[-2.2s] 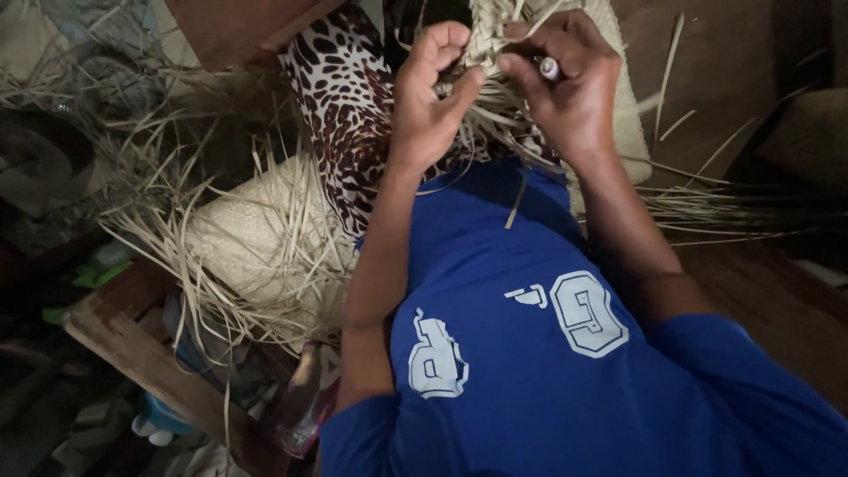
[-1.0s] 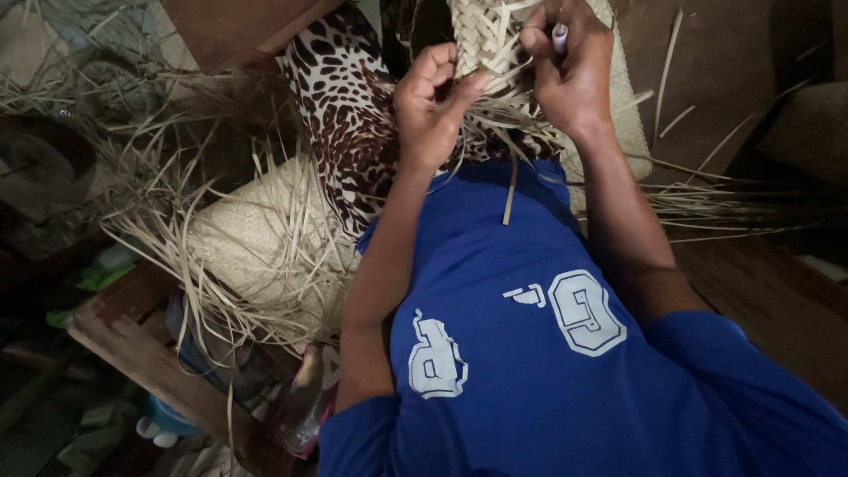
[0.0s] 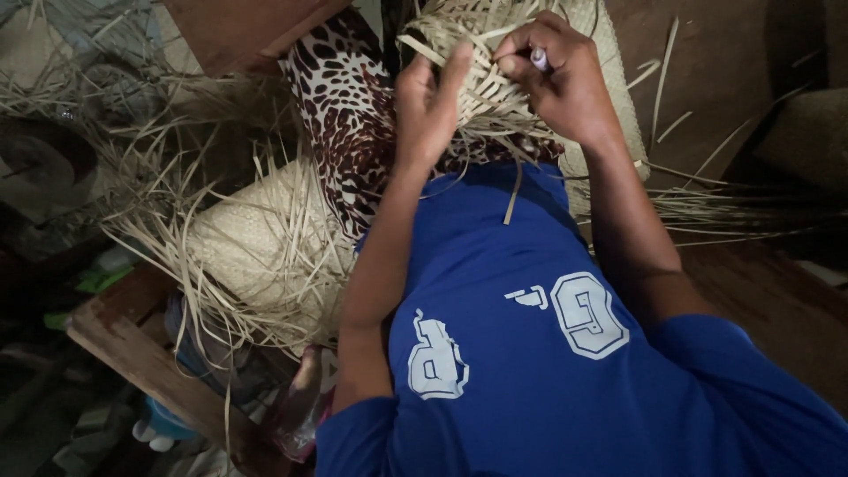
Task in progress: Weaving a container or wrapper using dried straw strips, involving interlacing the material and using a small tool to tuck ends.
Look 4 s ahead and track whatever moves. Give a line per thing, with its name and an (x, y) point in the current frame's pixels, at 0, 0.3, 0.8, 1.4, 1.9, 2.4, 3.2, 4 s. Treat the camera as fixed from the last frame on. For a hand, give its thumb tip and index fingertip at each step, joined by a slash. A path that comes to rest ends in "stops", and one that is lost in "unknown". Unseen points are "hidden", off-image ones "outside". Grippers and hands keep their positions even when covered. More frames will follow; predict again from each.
woven straw container: (480, 60) (473, 47) outside outside (366, 5) (361, 11) outside outside
purple-handled weaving tool: (539, 58) (558, 17) (546, 177) (552, 97) (580, 221) (510, 299) (652, 187) (648, 106)
left hand: (465, 61)/(470, 54) (473, 110)/(460, 113) outside (447, 102)/outside (433, 120)/outside (431, 119)/outside (422, 110)/outside (401, 71)/outside
right hand: (503, 61)/(505, 57) (545, 24)/(538, 21) (510, 149)/(513, 150) (483, 61)/(508, 44) (509, 164)/(511, 148) (444, 237)/(436, 213) (571, 130)/(574, 135) (609, 127)/(573, 95)

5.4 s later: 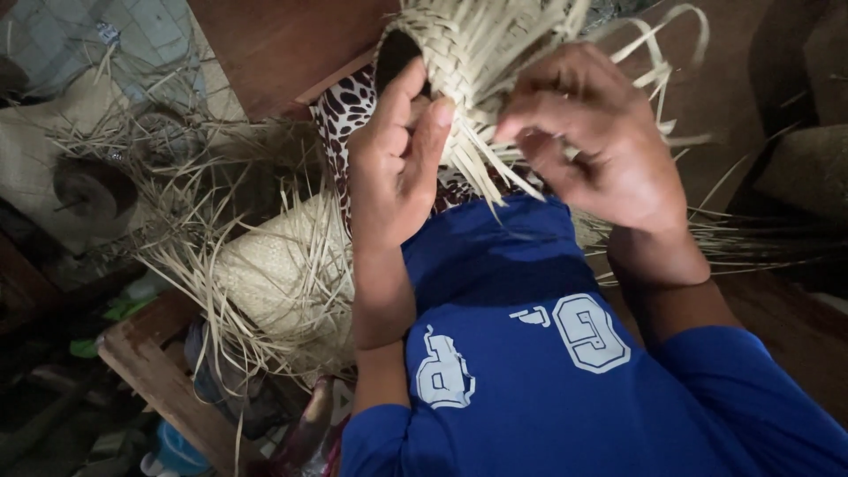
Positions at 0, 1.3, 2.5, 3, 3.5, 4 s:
woven straw container: (448, 64) (465, 62) (507, 108) (481, 63) (491, 60) (496, 64)
left hand: (448, 114)/(429, 64) (461, 112)/(446, 64) (498, 170)/(517, 166) (454, 99)/(465, 80) (462, 89)/(470, 78) (458, 76)/(465, 68)
right hand: (524, 136)/(503, 132) (499, 175)/(522, 168) unknown

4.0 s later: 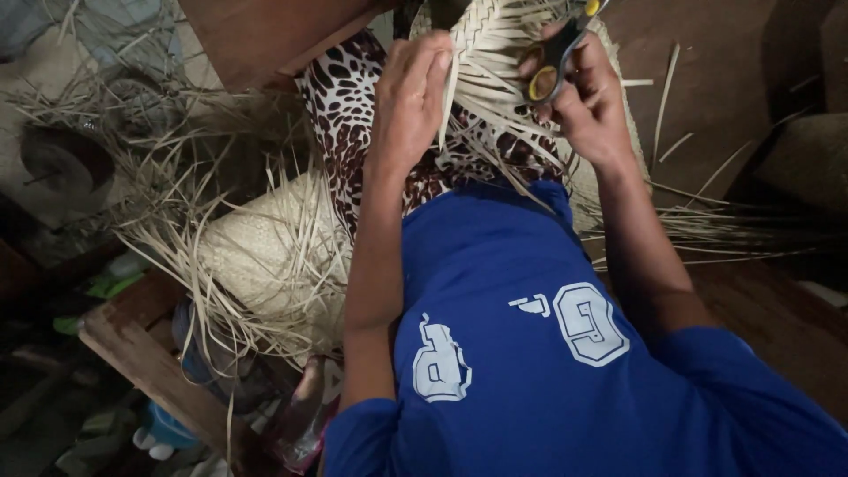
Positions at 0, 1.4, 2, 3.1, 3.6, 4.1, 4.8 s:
woven straw container: (488, 42) (487, 55) (490, 61) (455, 46) (400, 45) (380, 31) (441, 49)
scissors: (567, 46) (517, 59) (519, 57) hidden hidden hidden hidden
left hand: (446, 55)/(454, 47) (446, 57)/(456, 37) (460, 65)/(469, 54) (422, 82)/(427, 77) (377, 128)/(379, 98) (386, 107)/(345, 59) (427, 139)/(411, 92)
right hand: (547, 84)/(545, 36) (560, 79)/(543, 40) (560, 58)/(548, 25) unknown

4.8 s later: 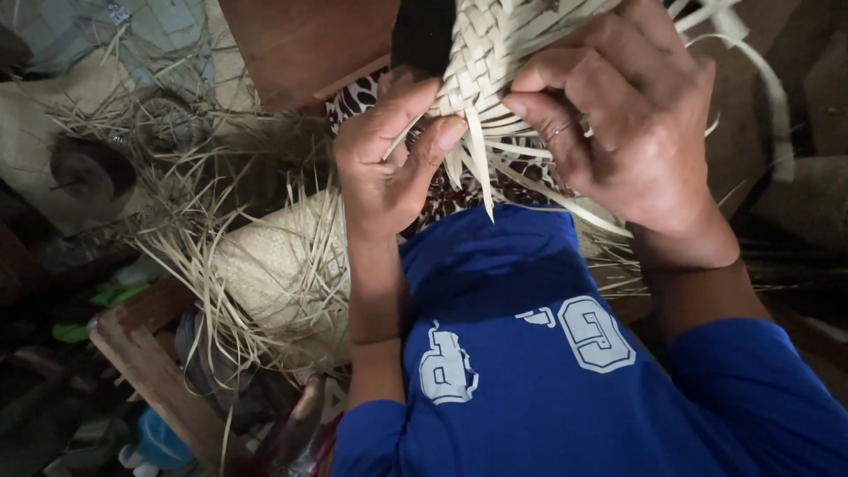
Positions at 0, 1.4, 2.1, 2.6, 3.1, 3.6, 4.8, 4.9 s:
woven straw container: (477, 56) (495, 53) (510, 57) (500, 47) (521, 53) (521, 47) (493, 78) (488, 77)
left hand: (459, 132)/(449, 91) (467, 140)/(463, 100) (479, 144)/(481, 105) (475, 122)/(472, 76) (480, 132)/(483, 96) (493, 129)/(497, 87) (482, 105)/(493, 94) (479, 101)/(489, 84)
right hand: (502, 91)/(525, 83) (580, 86)/(604, 60) (733, 30)/(742, 12) (734, 140)/(767, 104) (554, 109)/(567, 109) (519, 109)/(536, 102) (504, 115)/(506, 107) (498, 112)/(509, 103)

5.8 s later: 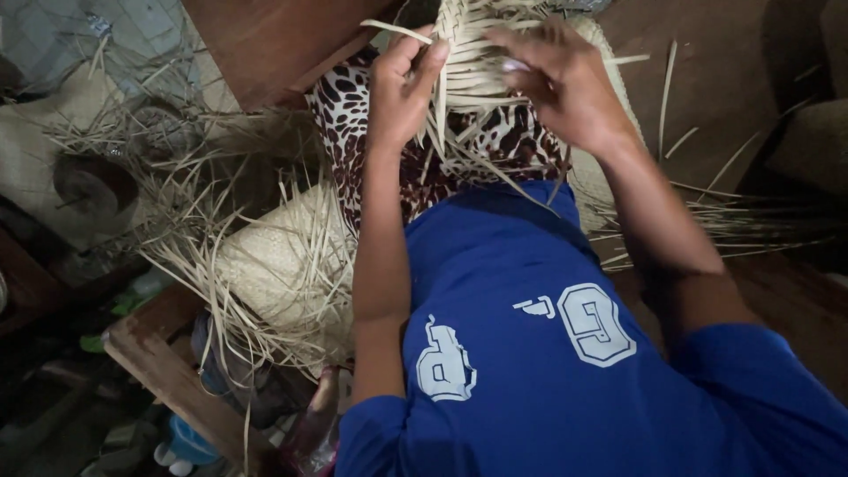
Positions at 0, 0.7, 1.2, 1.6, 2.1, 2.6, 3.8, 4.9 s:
woven straw container: (470, 46) (480, 50) (484, 77) (477, 86) (479, 77) (475, 70) (472, 72) (473, 64)
purple-handled weaving tool: (514, 65) (506, 73) (499, 79) hidden hidden hidden hidden hidden
left hand: (444, 49)/(444, 32) (450, 49)/(457, 69) (464, 71)/(472, 78) (441, 88)/(443, 61) (435, 75)/(426, 54) (446, 89)/(455, 70) (438, 72)/(438, 61) (438, 78)/(432, 68)
right hand: (510, 72)/(492, 43) (523, 73)/(494, 45) (492, 88)/(486, 57) (505, 88)/(481, 34) (509, 81)/(499, 50) (501, 76)/(497, 48) (491, 73)/(494, 55) (488, 58)/(496, 64)

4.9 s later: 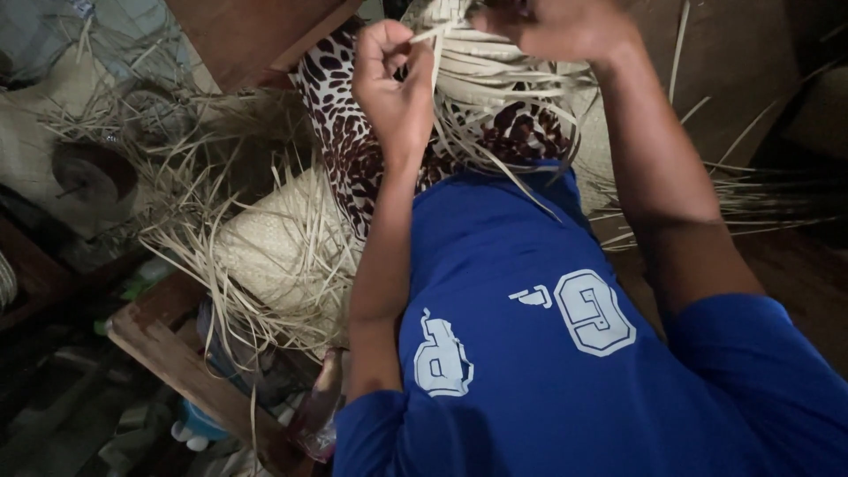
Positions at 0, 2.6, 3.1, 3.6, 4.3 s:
woven straw container: (464, 33) (481, 24) (475, 28) (472, 30) (485, 44)
left hand: (425, 51)/(417, 40) (439, 33)/(437, 15) (437, 33)/(437, 17) (440, 43)/outside (463, 70)/(448, 27)

